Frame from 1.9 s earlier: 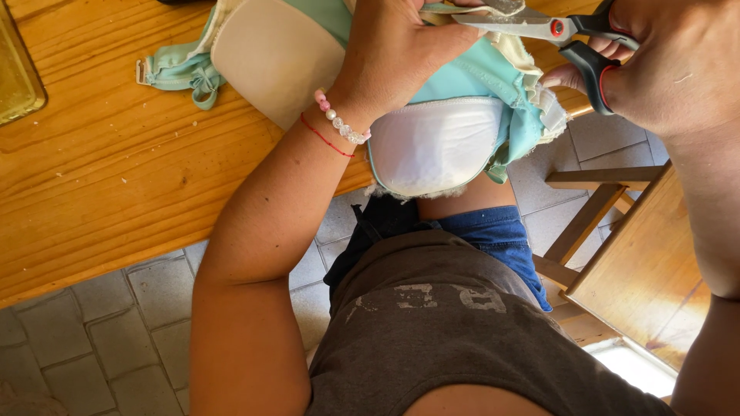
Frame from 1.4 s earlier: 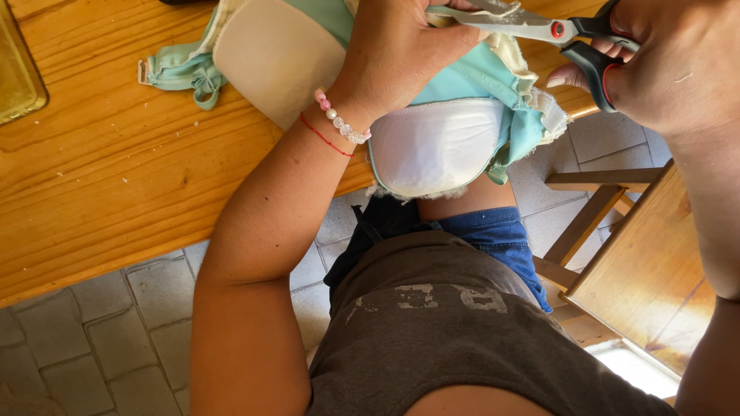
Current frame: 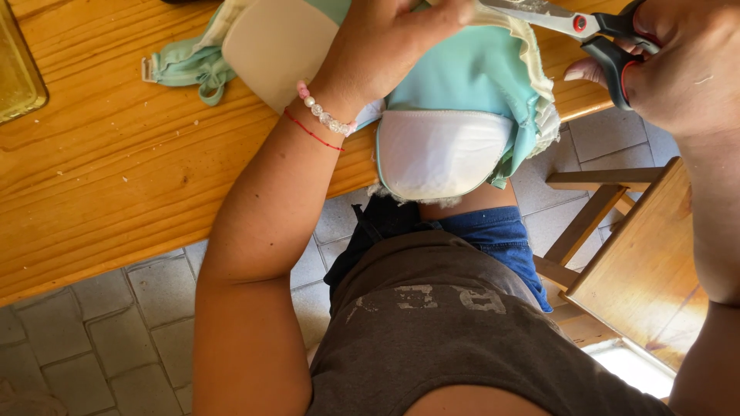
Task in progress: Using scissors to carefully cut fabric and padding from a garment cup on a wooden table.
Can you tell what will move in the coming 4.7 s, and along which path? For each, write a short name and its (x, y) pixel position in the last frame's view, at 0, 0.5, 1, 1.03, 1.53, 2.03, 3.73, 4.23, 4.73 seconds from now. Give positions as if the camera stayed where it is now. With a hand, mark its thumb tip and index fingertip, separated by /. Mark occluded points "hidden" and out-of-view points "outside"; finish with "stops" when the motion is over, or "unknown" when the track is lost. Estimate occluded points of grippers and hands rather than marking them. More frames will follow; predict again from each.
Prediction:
scissors with black and red handles: (579, 23) (567, 28) (563, 27) (563, 26) (553, 27) (570, 19) (562, 27) (572, 26) (555, 27)
right hand: (566, 68)/(638, 62) (556, 75)/(627, 61) (555, 73)/(619, 51) (555, 74)/(619, 55) (549, 75)/(615, 58) (560, 69)/(630, 55) (554, 73)/(632, 55) (560, 70)/(634, 65) (548, 75)/(616, 59)

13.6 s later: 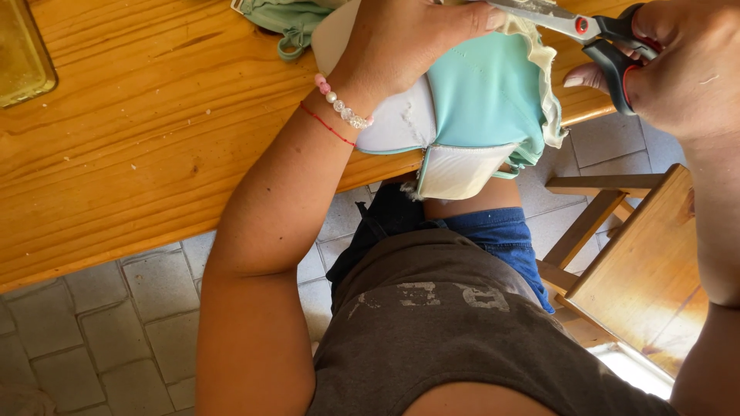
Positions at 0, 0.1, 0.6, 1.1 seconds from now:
scissors with black and red handles: (582, 25) (578, 28) (574, 24) (564, 26)
left hand: (497, 14)/(451, 21) (493, 21)/(429, 20) (495, 23)/(451, 22) (493, 23)/(443, 17)
right hand: (561, 75)/(647, 68) (560, 81)/(652, 70) (558, 76)/(636, 62) (548, 74)/(633, 59)

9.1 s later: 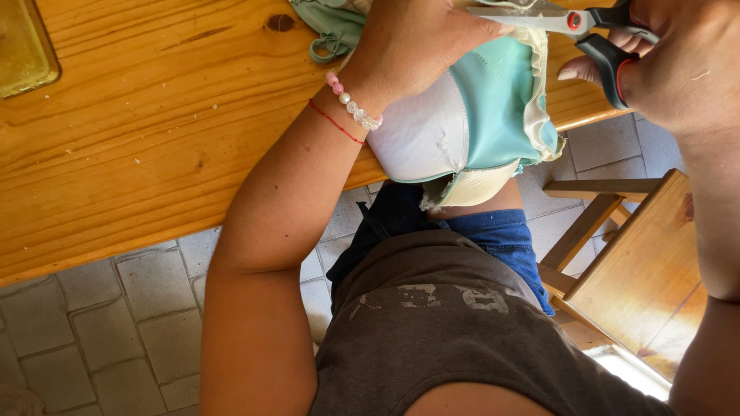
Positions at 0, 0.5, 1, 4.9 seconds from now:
scissors with black and red handles: (573, 21) (594, 17) (578, 17) (587, 17)
right hand: (565, 79)/(587, 30) (585, 63)/(620, 33) (564, 71)/(599, 22) (570, 72)/(606, 33)

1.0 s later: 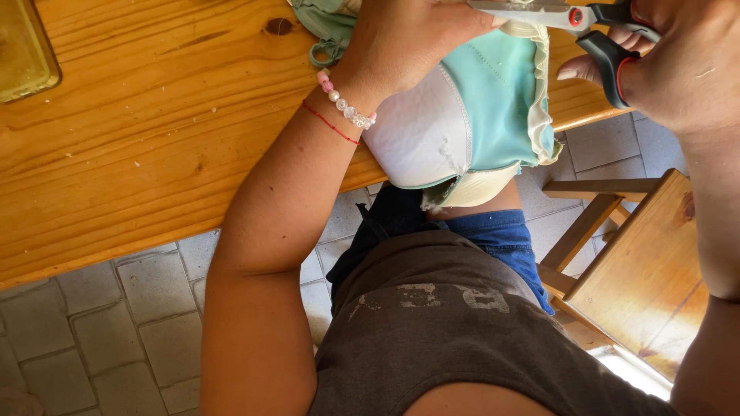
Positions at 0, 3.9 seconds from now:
left hand: (498, 8)/(433, 17) (502, 21)/(442, 38)

